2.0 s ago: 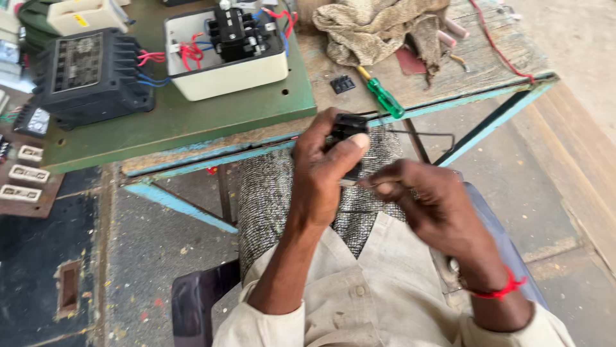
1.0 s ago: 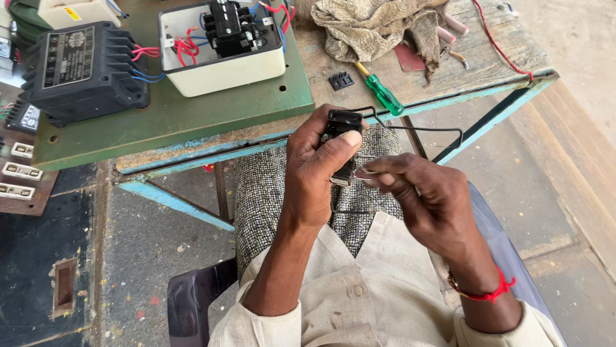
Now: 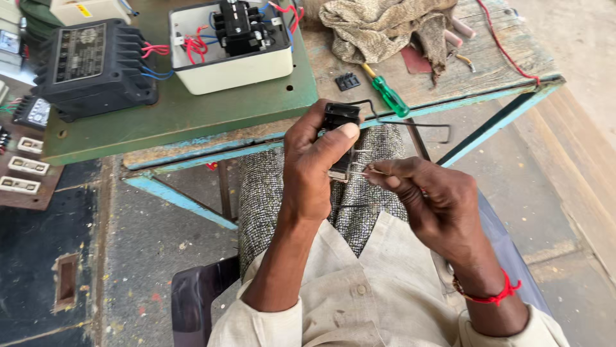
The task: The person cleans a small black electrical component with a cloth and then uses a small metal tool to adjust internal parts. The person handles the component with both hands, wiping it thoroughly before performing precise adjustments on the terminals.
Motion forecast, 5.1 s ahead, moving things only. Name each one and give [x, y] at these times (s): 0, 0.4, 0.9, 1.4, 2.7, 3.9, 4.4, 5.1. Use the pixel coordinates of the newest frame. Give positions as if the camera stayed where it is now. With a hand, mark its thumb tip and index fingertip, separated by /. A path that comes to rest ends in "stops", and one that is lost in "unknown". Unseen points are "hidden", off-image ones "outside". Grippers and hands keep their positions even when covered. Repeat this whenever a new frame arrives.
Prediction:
small black relay with metal pins and bent wires: [340, 141] [336, 138] [334, 139] [343, 134] [342, 130] [353, 140] stops
small folded piece of reddish sandpaper: [374, 172] [371, 171] [400, 167] [402, 152] [412, 139] [375, 162] stops
left hand: [347, 131]/[355, 123] [343, 128]/[353, 121] [337, 127]/[350, 121] [326, 118]/[346, 109] [356, 139]/[344, 90] [368, 131]/[354, 96] [372, 132]/[358, 103] [376, 131]/[359, 100]
right hand: [392, 175]/[381, 166] [396, 170]/[383, 165] [412, 165]/[402, 160] [407, 154]/[405, 151] [420, 152]/[419, 143] [394, 171]/[375, 161] [390, 165]/[378, 157] [398, 170]/[381, 159]

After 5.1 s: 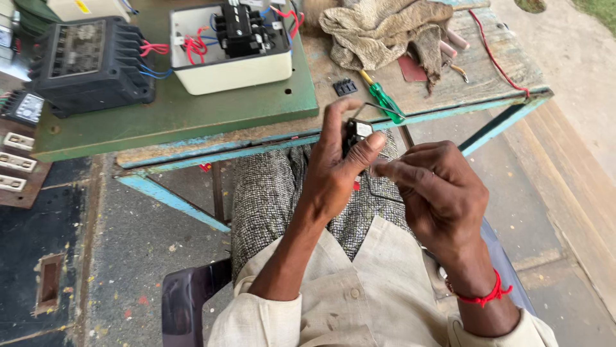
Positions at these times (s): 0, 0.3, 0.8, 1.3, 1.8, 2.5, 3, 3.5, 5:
small black relay with metal pins and bent wires: [357, 141] [356, 141] [357, 145] [358, 142] [355, 141] [352, 143] [344, 147] [350, 146] [353, 148]
small folded piece of reddish sandpaper: [379, 168] [379, 166] [382, 168] [380, 169] [373, 170] [374, 168] [404, 156] [381, 160] [384, 162]
left hand: [379, 135]/[362, 104] [379, 140]/[359, 104] [385, 140]/[362, 107] [384, 137]/[361, 107] [377, 138]/[359, 112] [376, 135]/[356, 110] [367, 125]/[356, 110] [375, 131]/[356, 113] [380, 134]/[360, 118]
right hand: [399, 174]/[383, 163] [400, 176]/[385, 163] [400, 170]/[385, 160] [402, 176]/[387, 163] [400, 175]/[383, 164] [410, 183]/[388, 166] [428, 164]/[412, 153] [392, 172]/[380, 160] [397, 174]/[383, 160]

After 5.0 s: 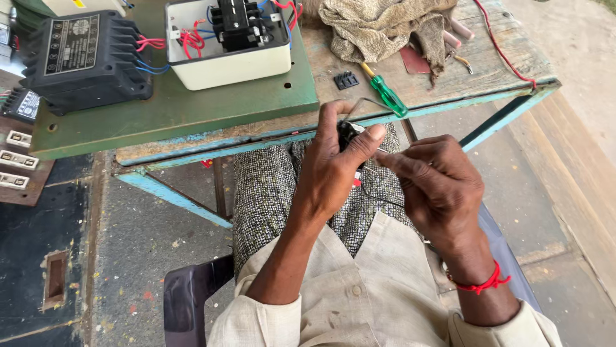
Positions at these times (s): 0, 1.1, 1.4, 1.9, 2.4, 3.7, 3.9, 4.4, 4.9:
small black relay with metal pins and bent wires: [350, 144] [351, 143] [353, 142] [350, 148] [347, 148] [360, 143] [349, 142] [342, 128] [350, 130]
small folded piece of reddish sandpaper: [382, 157] [375, 161] [378, 160] [395, 157] [444, 140] [413, 127] [429, 153] [403, 133] [382, 147]
left hand: [377, 129]/[358, 113] [379, 129]/[357, 113] [380, 129]/[361, 113] [371, 127]/[362, 119] [351, 119]/[351, 118] [339, 113]/[363, 117] [337, 114]/[342, 97] [361, 126]/[329, 81] [371, 128]/[333, 82]
right hand: [396, 170]/[381, 156] [394, 173]/[379, 159] [394, 172]/[380, 158] [410, 164]/[398, 153] [453, 141]/[451, 133] [423, 125]/[416, 125] [440, 146]/[438, 156] [401, 140]/[406, 133] [393, 163]/[380, 142]

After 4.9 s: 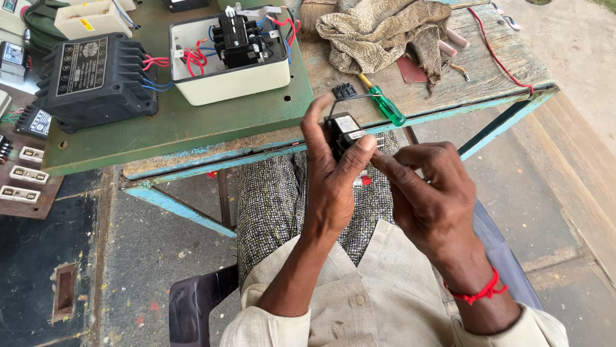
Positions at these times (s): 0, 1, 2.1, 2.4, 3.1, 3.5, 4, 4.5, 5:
small black relay with metal pins and bent wires: [347, 141] [335, 137] [333, 139] [335, 142] [331, 147] [329, 147] [329, 146] [331, 150] [332, 150]
small folded piece of reddish sandpaper: [377, 157] hidden hidden hidden [393, 76] stops
left hand: [367, 139]/[330, 96] [362, 133]/[314, 100] [363, 135]/[314, 102] [363, 138]/[314, 106] [328, 119]/[325, 109] [329, 117]/[322, 103] [334, 123]/[324, 102] stops
right hand: [391, 171]/[376, 152] [375, 173]/[364, 153] [372, 173]/[357, 149] [374, 177]/[359, 150] [437, 41]/[438, 28] [367, 171]/[372, 125] [347, 179]/[368, 140] [353, 171]/[372, 146] [354, 170]/[372, 150]

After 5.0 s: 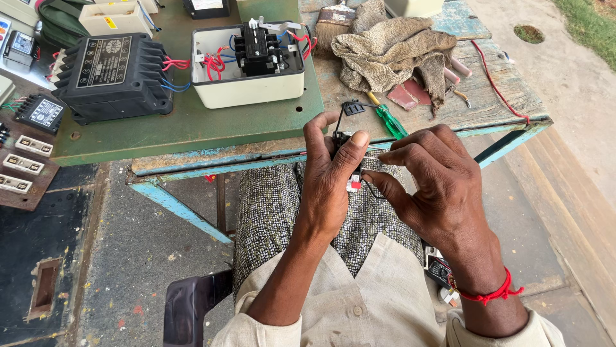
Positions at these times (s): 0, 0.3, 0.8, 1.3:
left hand: [357, 136]/[341, 116] [353, 137]/[342, 118] [365, 138]/[354, 113] [344, 125]/[354, 130]
right hand: [368, 179]/[387, 161] [367, 179]/[386, 162] [395, 164]/[389, 156] [464, 88]/[462, 90]

